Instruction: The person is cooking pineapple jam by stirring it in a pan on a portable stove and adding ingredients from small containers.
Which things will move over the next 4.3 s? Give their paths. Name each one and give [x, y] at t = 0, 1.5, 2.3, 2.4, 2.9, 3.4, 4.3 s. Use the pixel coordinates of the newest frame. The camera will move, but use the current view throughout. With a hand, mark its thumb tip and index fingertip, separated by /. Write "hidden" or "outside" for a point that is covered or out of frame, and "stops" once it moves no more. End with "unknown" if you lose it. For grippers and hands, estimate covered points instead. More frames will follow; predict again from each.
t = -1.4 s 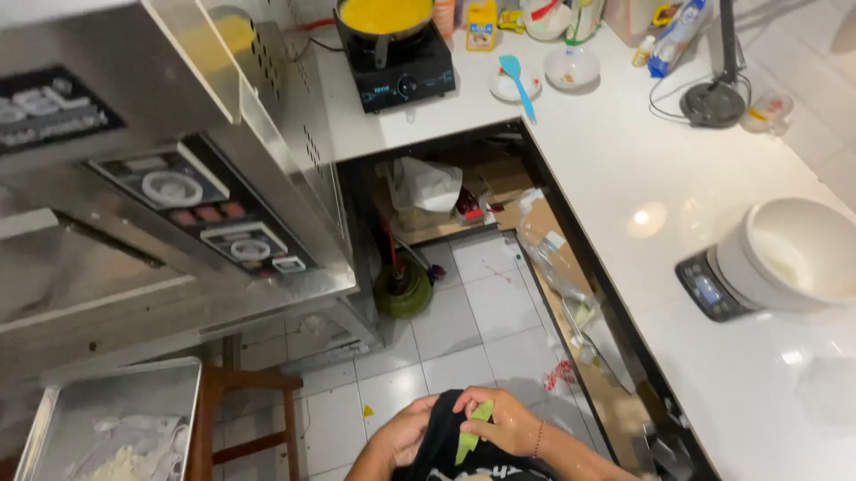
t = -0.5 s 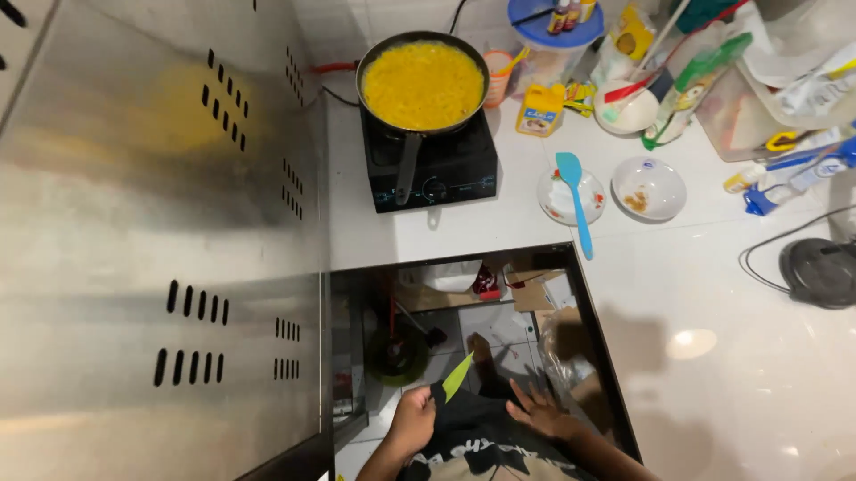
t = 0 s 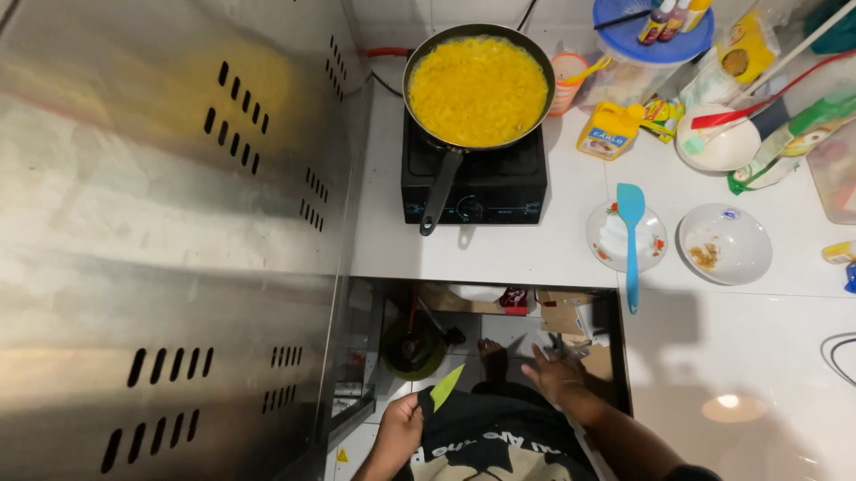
green pandan leaf: [445, 387] [410, 412] [547, 82] [526, 61] [526, 161] [506, 218] [501, 224]
left hand: [425, 406]/[443, 397] [393, 437]/[413, 425] [430, 349]/[434, 355] [432, 346]/[435, 336] [516, 196]/[506, 182] [493, 208]/[491, 190] [498, 230]/[489, 207]
right hand: [523, 363]/[534, 344] [410, 430]/[406, 421] [549, 81]/[567, 77] [527, 52]/[542, 49] [519, 181]/[521, 162] [523, 225]/[516, 215] [518, 210]/[526, 200]

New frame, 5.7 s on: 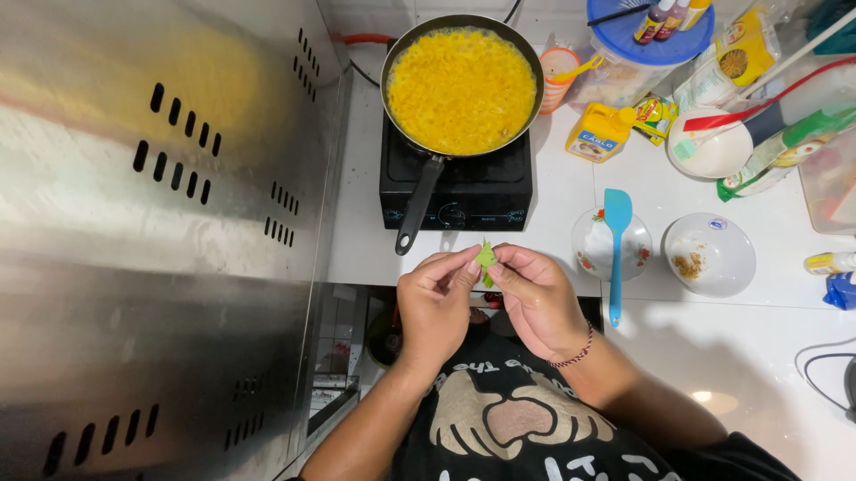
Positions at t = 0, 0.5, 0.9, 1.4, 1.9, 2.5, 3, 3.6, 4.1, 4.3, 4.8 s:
green pandan leaf: [486, 259] [485, 249] [473, 245] [458, 235] [461, 231] [463, 90] stops
blue silicone spatula: [617, 249] [617, 249] [617, 249] [617, 249] [617, 249] [617, 249] [617, 249] [642, 210] [490, 70] [486, 48] [478, 57]
left hand: [478, 261]/[477, 244] [483, 258]/[480, 246] [466, 252]/[467, 244] [447, 247]/[447, 245] [443, 243]/[446, 233] [412, 259]/[392, 224] [369, 332]/[360, 316] [373, 308]/[371, 296] [408, 241]/[396, 232] [414, 237]/[410, 232] [414, 235]/[410, 227]
right hand: [485, 260]/[481, 262] [489, 246]/[474, 252] [478, 257]/[469, 250] [474, 233]/[470, 226] [486, 217]/[482, 209] [486, 81]/[496, 68] [609, 277]/[659, 275] [646, 259]/[652, 256] [566, 114]/[536, 103] [552, 95]/[530, 81] [554, 98]/[533, 88]

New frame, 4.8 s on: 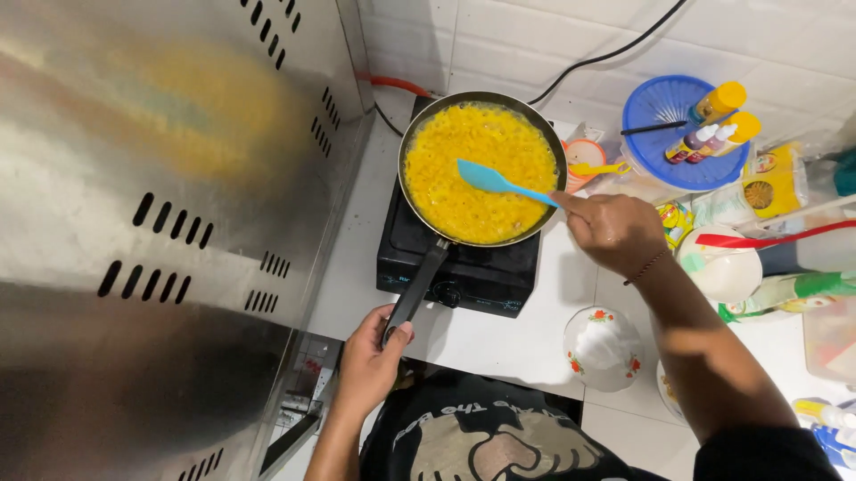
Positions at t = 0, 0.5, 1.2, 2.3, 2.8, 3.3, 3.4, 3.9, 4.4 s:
blue silicone spatula: [507, 186] [526, 149] [548, 156] [530, 163] [512, 178] [496, 209] [508, 192] [537, 207] [494, 211]
left hand: [405, 326]/[403, 309] [405, 319]/[413, 335] [408, 318]/[413, 317] [415, 317]/[408, 287] [414, 314]/[408, 280] stops
right hand: [576, 210]/[557, 193] [576, 164]/[558, 168] [603, 196]/[590, 174] [596, 197]/[575, 175] [542, 185]/[527, 174] [562, 233]/[542, 213] [572, 224]/[553, 200] [563, 220]/[548, 206] [542, 240]/[531, 221]

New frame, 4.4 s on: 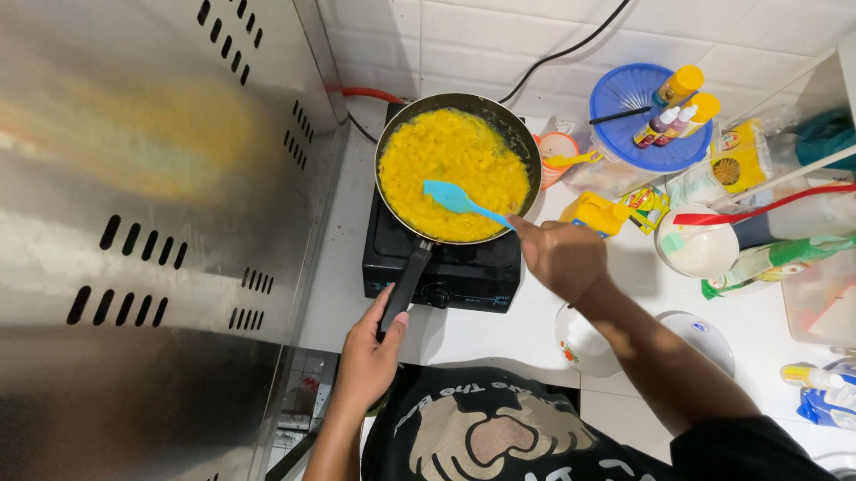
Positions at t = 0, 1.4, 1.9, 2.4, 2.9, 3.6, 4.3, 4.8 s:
blue silicone spatula: [471, 207] [536, 147] [477, 201] [470, 204] [479, 201] [518, 137] [508, 149] [475, 192]
right hand: [524, 234]/[512, 216] [590, 170]/[575, 156] [548, 222]/[516, 208] [524, 231]/[507, 219] [539, 240]/[519, 218] [561, 160]/[546, 149] [581, 175]/[557, 160] [536, 217]/[517, 200]

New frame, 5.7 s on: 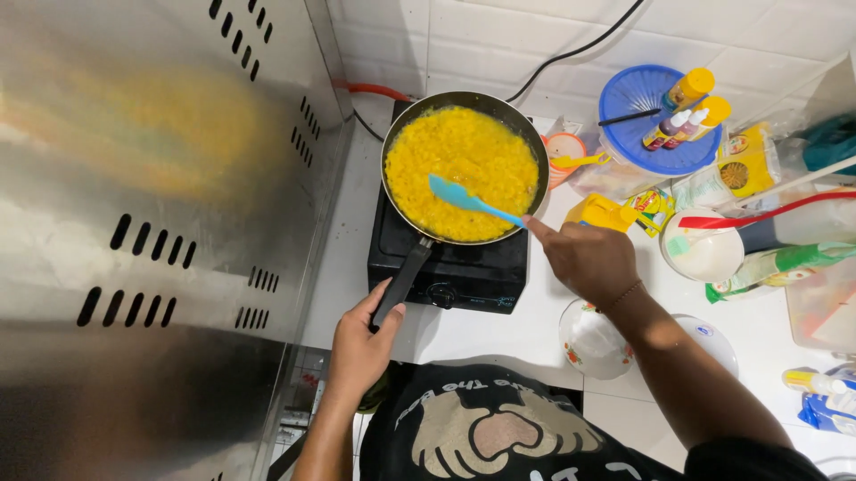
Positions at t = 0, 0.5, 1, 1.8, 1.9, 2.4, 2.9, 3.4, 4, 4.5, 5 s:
blue silicone spatula: [476, 204] [495, 194] [451, 208] [516, 178] [506, 181] [532, 128] [489, 173] [526, 160] [547, 154] [492, 208] [483, 204]
right hand: [547, 237]/[532, 221] [557, 210]/[532, 202] [519, 247]/[498, 226] [551, 210]/[536, 193] [545, 219]/[531, 198] [585, 161]/[567, 145] [538, 192]/[525, 177] [575, 183]/[559, 169] [598, 193]/[583, 171] [532, 242]/[521, 222] [562, 234]/[534, 215]

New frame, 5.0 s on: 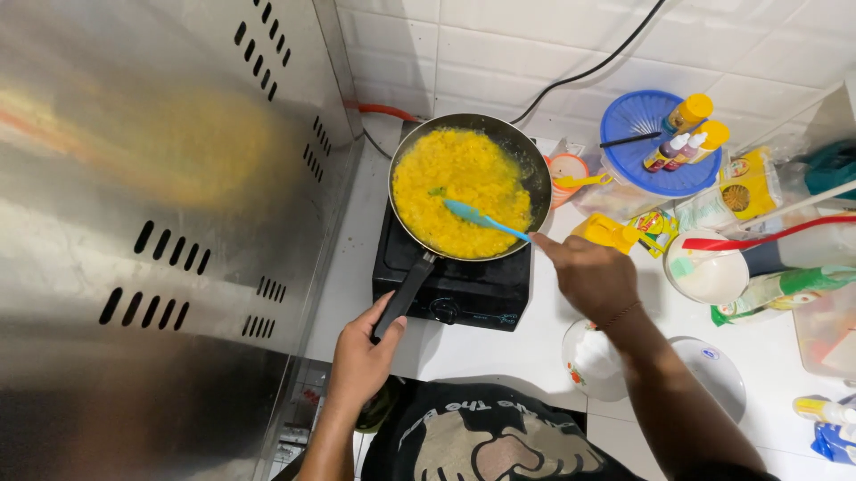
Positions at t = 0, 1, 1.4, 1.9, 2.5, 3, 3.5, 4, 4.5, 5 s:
blue silicone spatula: [486, 222] [473, 133] [480, 151] [483, 118] [546, 217] [499, 240] [484, 244] [455, 181] [483, 226] [486, 212]
right hand: [562, 253]/[535, 234] [528, 140]/[508, 131] [562, 130]/[525, 127] [542, 94]/[513, 98] [584, 182]/[604, 201] [533, 225]/[523, 229] [523, 236]/[512, 237] [496, 191]/[495, 203] [532, 261]/[520, 240] [530, 230]/[515, 224]

